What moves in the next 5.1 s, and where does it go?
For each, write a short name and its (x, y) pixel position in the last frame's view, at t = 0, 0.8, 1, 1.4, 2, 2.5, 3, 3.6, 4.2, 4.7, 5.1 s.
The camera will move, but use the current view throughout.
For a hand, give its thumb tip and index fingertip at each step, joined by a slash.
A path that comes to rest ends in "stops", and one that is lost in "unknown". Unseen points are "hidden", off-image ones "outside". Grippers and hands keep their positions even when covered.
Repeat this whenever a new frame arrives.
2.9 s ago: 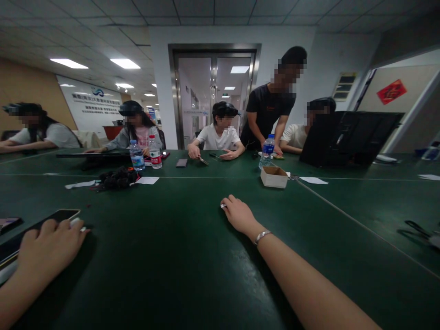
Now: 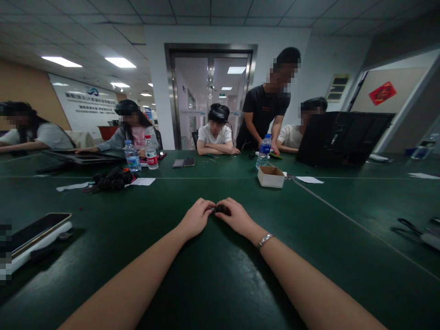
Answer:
left hand: (211, 209)/(217, 207) (211, 208)/(213, 203) (212, 208)/(213, 203) (212, 208)/(214, 207) (214, 208)/(214, 208) (214, 209)/(214, 206) (214, 204)/(211, 213) (215, 211)/(213, 205) (215, 212)/(214, 205) (215, 207)/(213, 208) (213, 199)/(211, 211)

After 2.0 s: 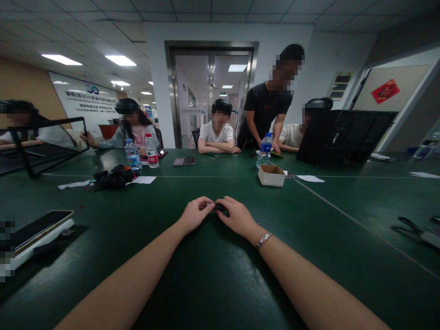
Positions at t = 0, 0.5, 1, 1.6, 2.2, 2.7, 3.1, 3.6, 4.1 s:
left hand: (214, 206)/(214, 206) (215, 207)/(215, 204) (214, 202)/(212, 211) (215, 209)/(214, 203) (215, 210)/(215, 203) (216, 205)/(214, 206) (213, 197)/(212, 209) (216, 206)/(215, 201) (214, 202)/(214, 203)

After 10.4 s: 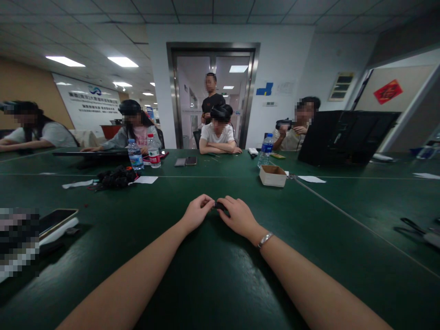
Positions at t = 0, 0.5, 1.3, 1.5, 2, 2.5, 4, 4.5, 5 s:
small black USB device: (221, 206) (223, 206) (223, 205) (222, 205) (223, 206) (223, 206) hidden (357, 225) hidden
left hand: (215, 201)/(214, 205) (214, 202)/(214, 200) (213, 202)/(214, 201) (213, 199)/(212, 207) (212, 201)/(214, 199) (214, 199)/(213, 207) (88, 234)/(81, 229) (87, 237)/(74, 232) unknown
right hand: (220, 211)/(217, 204) (221, 209)/(219, 203) (221, 209)/(219, 203) (221, 209)/(218, 203) (221, 209)/(218, 202) (221, 209)/(218, 203) (335, 218)/(332, 223) (342, 221)/(347, 225) (370, 215)/(363, 226)

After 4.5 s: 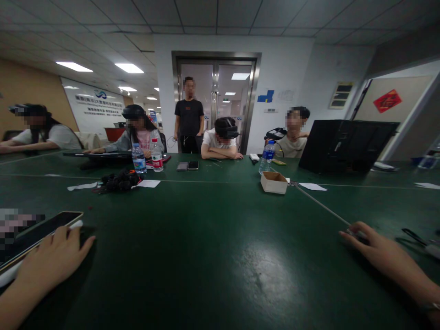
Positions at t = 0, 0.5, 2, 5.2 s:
small black USB device: (359, 236) hidden hidden (207, 212)
right hand: (343, 231)/(349, 235) (371, 226)/(365, 236) (373, 238)/(372, 244) (202, 215)/(200, 205)

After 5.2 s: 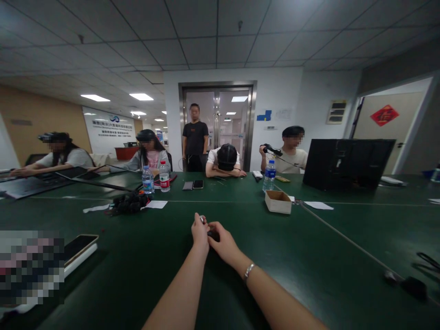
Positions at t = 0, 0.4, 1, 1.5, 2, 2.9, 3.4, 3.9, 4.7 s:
small black USB device: (213, 235) (221, 231) (229, 226) (229, 227) stops
small silver USB plug: (203, 220) (214, 224) (221, 223) (222, 226) (222, 226) (223, 227) (223, 227) hidden hidden
left hand: (198, 211)/(206, 217) (211, 211)/(215, 217) (221, 218)/(222, 221) (224, 222)/(223, 222) (226, 222)/(223, 226) unknown
right hand: (208, 238)/(206, 228) (221, 235)/(216, 229) (227, 230)/(225, 225) (228, 230)/(225, 224) (228, 231)/(225, 226) (225, 230)/(225, 229) stops

